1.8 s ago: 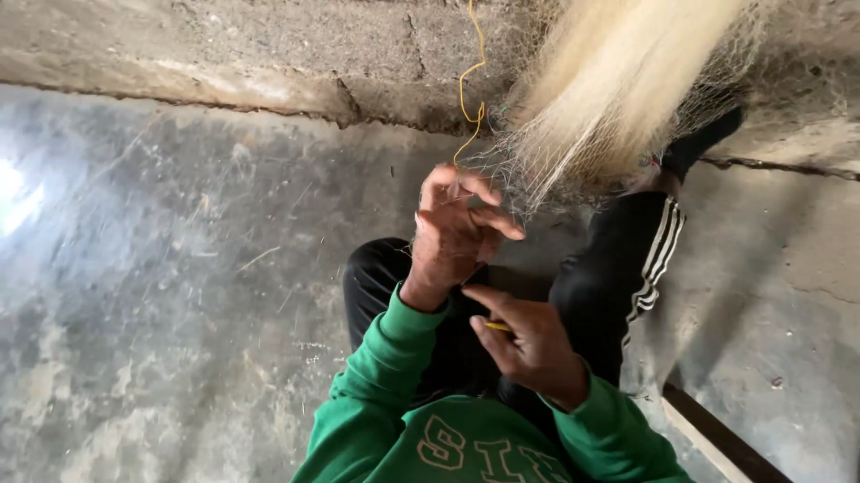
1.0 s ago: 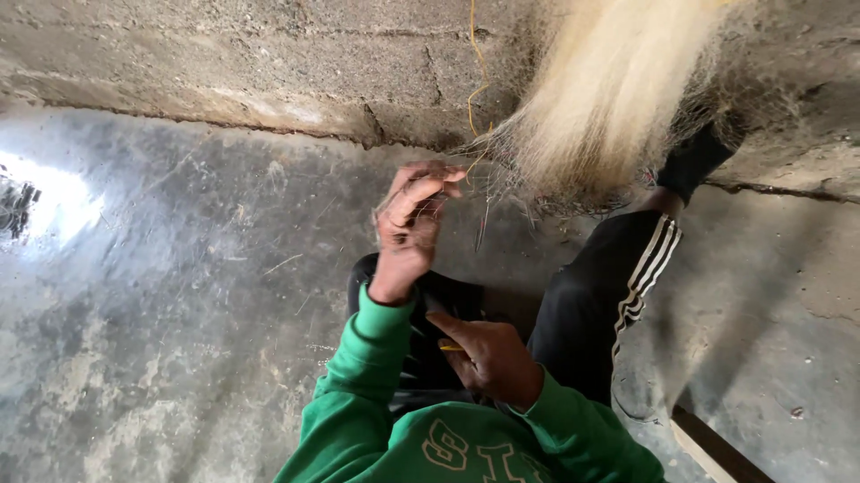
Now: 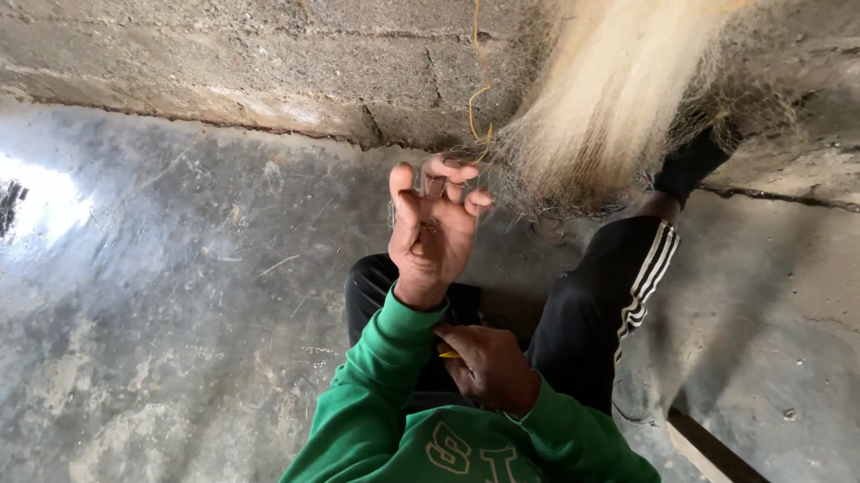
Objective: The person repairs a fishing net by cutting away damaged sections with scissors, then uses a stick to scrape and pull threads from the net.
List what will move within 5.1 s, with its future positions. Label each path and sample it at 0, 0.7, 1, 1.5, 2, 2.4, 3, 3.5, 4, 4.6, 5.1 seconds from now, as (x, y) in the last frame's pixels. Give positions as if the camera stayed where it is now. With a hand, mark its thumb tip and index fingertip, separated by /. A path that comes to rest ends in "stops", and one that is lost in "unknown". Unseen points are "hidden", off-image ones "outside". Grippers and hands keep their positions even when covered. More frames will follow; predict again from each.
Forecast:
cream fishing net: (605, 105) (591, 101) (593, 96) (586, 92) (584, 101) (583, 99) (588, 105) (597, 115) (601, 115) stops
yellow netting stick: (449, 354) (447, 356) (448, 356) (445, 373) (446, 374) (446, 372) (515, 290) (505, 281) (507, 272) (504, 277) (502, 277)
metal ring-handled scissors: (422, 215) (417, 214) (416, 212) (410, 215) (413, 218) (409, 221) (406, 240) (416, 257) stops
left hand: (405, 198)/(406, 175) (411, 203)/(418, 176) (410, 205)/(418, 178) (423, 204)/(431, 178) (429, 217)/(432, 196) (433, 225)/(421, 184) (440, 248)/(439, 236) (464, 254)/(464, 247) (466, 257)/(467, 253) stops
right hand: (447, 361)/(429, 331) (451, 363)/(426, 330) (447, 361)/(427, 333) (437, 364)/(425, 350) (436, 368)/(426, 350) (440, 368)/(425, 353) (514, 301)/(500, 271) (503, 259)/(479, 221) (506, 251)/(490, 225) (502, 256)/(482, 225) (499, 252)/(483, 223)

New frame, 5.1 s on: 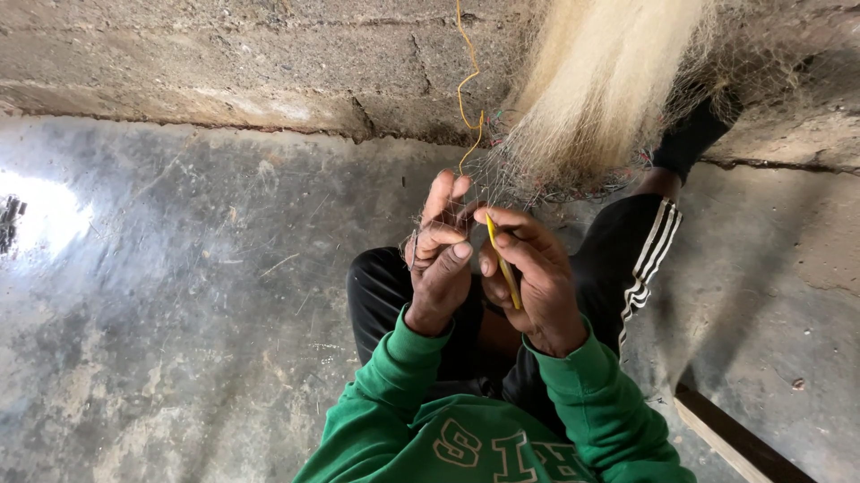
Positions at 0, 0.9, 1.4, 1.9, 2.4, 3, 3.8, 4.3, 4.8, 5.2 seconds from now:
cream fishing net: (602, 91) (612, 98) (600, 100) (594, 102) (596, 97) (595, 96) (587, 106) (589, 106) (597, 105) (597, 105)
yellow netting stick: (504, 263) (512, 263) (504, 261) (501, 268) (497, 260) (471, 241) (549, 212) (517, 250) stops
metal ring-handled scissors: (419, 244) (414, 216) (403, 224) (400, 227) (397, 230) (399, 232) (412, 227) (424, 240) (423, 244) (430, 238)
left hand: (466, 248)/(465, 246) (465, 222)/(443, 218) (444, 219)/(419, 231) (446, 221)/(423, 237) (447, 227)/(424, 237) (448, 233)/(427, 242) (461, 232)/(436, 240) (474, 236)/(450, 245) (472, 240)/(449, 251) (481, 238)/(456, 250)
right hand: (500, 239)/(482, 209) (506, 241)/(498, 216) (500, 240)/(486, 214) (492, 244)/(476, 209) (495, 237)/(478, 207) (507, 214)/(503, 207) (594, 186)/(586, 179) (534, 228)/(521, 212) (540, 226)/(550, 176) (556, 243)/(573, 200)

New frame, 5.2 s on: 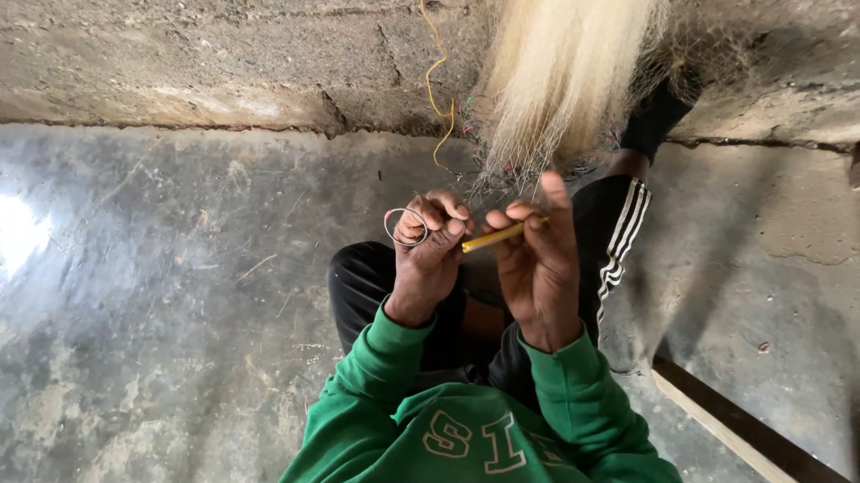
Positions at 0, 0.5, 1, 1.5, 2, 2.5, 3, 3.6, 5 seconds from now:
cream fishing net: (564, 86) (566, 84) (561, 90) (555, 91) (549, 91) (550, 90) (546, 99) (545, 92) (515, 82)
yellow netting stick: (500, 235) (500, 242) (503, 256) (523, 307) (527, 293) (507, 314) (506, 333) (497, 340) (533, 354)
metal ring-handled scissors: (408, 227) (402, 226) (393, 221) (379, 223) (364, 217) (371, 210) (387, 202) (379, 199) (353, 230)
left hand: (459, 223)/(436, 237) (447, 217)/(428, 234) (435, 211)/(419, 229) (417, 207)/(403, 224) (398, 197)/(386, 215) (399, 190)/(394, 202) (441, 216)/(414, 194) (417, 195)/(411, 208) (399, 206)/(375, 228)
right hand: (533, 225)/(547, 182) (515, 254)/(522, 189) (520, 261)/(511, 217) (518, 320)/(494, 293) (509, 293)/(490, 271) (479, 311)/(465, 296) (477, 328)/(466, 309) (467, 337)/(455, 320) (497, 346)/(489, 325)

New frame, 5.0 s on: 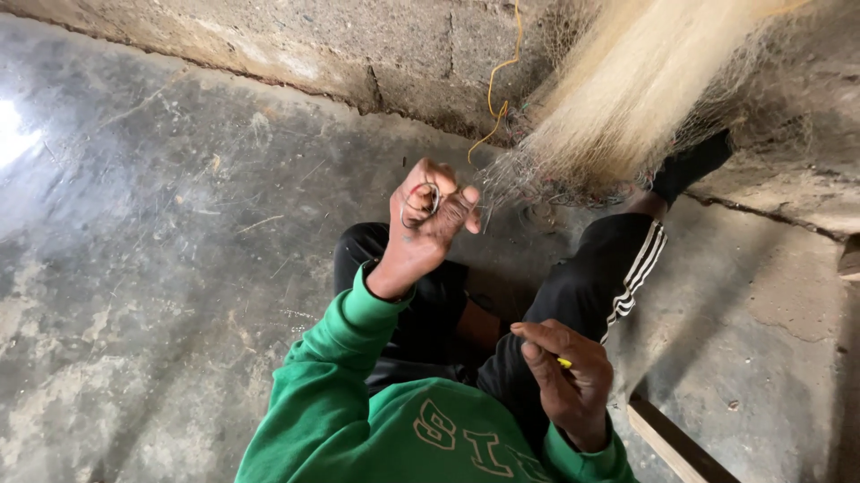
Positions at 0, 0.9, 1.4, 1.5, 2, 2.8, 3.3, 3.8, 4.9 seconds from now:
cream fishing net: (632, 94) (636, 94) (639, 92) (639, 92) (640, 94) (639, 89) (635, 92) (637, 91) (605, 68)
yellow netting stick: (563, 362) (605, 385) (647, 396) (654, 397) (615, 398) (585, 390) (570, 395) (569, 393) (524, 216)
metal ring-handled scissors: (423, 203) (432, 215) (445, 218) (445, 219) (451, 194) (470, 190) (472, 197) (468, 197) (431, 204)
left hand: (475, 190)/(445, 206) (481, 191)/(461, 208) (493, 194)/(473, 210) (493, 194)/(473, 212) (508, 211)/(475, 204) (513, 217)/(494, 183) (513, 208)/(510, 183) (512, 224)/(502, 179) (490, 220)/(453, 182)
right hand: (528, 348)/(522, 326) (561, 371)/(550, 348) (598, 381)/(587, 358) (602, 379)/(590, 359) (568, 386)/(558, 362) (542, 382)/(528, 360) (527, 385)/(512, 362) (526, 385)/(512, 361) (524, 219)/(515, 202)

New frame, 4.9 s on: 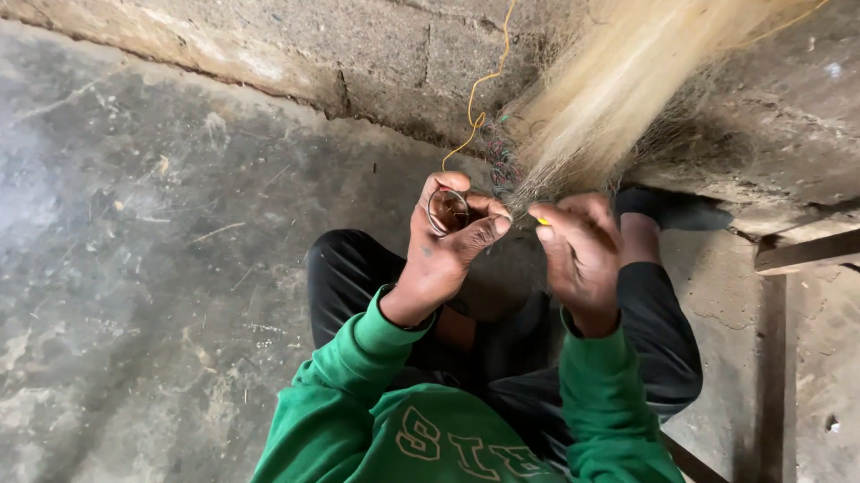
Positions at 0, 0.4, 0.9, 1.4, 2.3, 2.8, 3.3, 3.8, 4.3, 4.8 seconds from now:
cream fishing net: (621, 87) (617, 91) (615, 93) (610, 103) (622, 115) stops
yellow netting stick: (543, 221) (531, 217) (522, 203) (625, 279) (561, 212) (555, 293) (618, 281) (709, 310) (616, 371) (492, 358)
metal ring-handled scissors: (449, 211) (459, 209) (466, 200) (466, 190) (470, 198) (471, 194) (476, 193) (467, 192) (466, 188) (468, 200)
left hand: (508, 226)/(469, 189) (515, 227)/(478, 187) (520, 219)/(489, 182) (516, 205)/(481, 180) (526, 217)/(492, 183) (528, 216)/(494, 183) (527, 219)/(496, 187) (518, 213)/(484, 185) (515, 214)/(483, 181) (508, 224)/(493, 191)
right hand: (543, 225)/(533, 209) (527, 221)/(530, 209) (514, 214)/(517, 192) (605, 284)/(617, 295) (573, 205)/(569, 218) (557, 285)/(548, 278) (623, 285)/(612, 271) (702, 321)/(690, 289) (568, 341)/(571, 351) (497, 355)/(474, 329)

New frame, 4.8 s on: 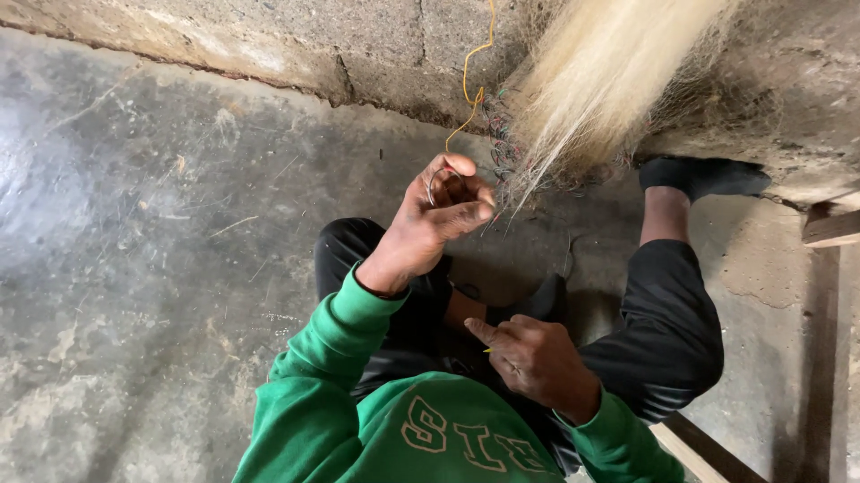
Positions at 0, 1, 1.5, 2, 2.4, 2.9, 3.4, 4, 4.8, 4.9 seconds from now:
cream fishing net: (605, 83) (597, 84) (592, 82) (597, 87) (596, 93) (603, 97) (600, 100) (603, 101) (599, 82) (587, 80)
yellow netting stick: (488, 350) (487, 216) (477, 217) (498, 223) (575, 269) (694, 329) (596, 329) (519, 234) (521, 231) (528, 235)
metal ring-handled scissors: (445, 188) (441, 221) (438, 219) (453, 217) (428, 205) (418, 198) (396, 210) (411, 224) (429, 230) (429, 227)
left hand: (489, 212)/(471, 177) (402, 215)/(457, 180) (395, 191)/(459, 185) (421, 180)/(474, 187) (445, 205)/(446, 182) (440, 206)/(438, 175) (424, 219)/(415, 180) (432, 233)/(425, 194) (444, 238)/(442, 201) (439, 234)/(441, 200)
right hand: (494, 346)/(468, 320) (492, 221)/(488, 219) (473, 220)/(485, 215) (485, 249)/(481, 258) (560, 270)/(560, 255) (645, 339)/(633, 319) (556, 333)/(544, 318) (485, 238)/(479, 221) (480, 227)/(482, 221) (484, 226)/(485, 221)

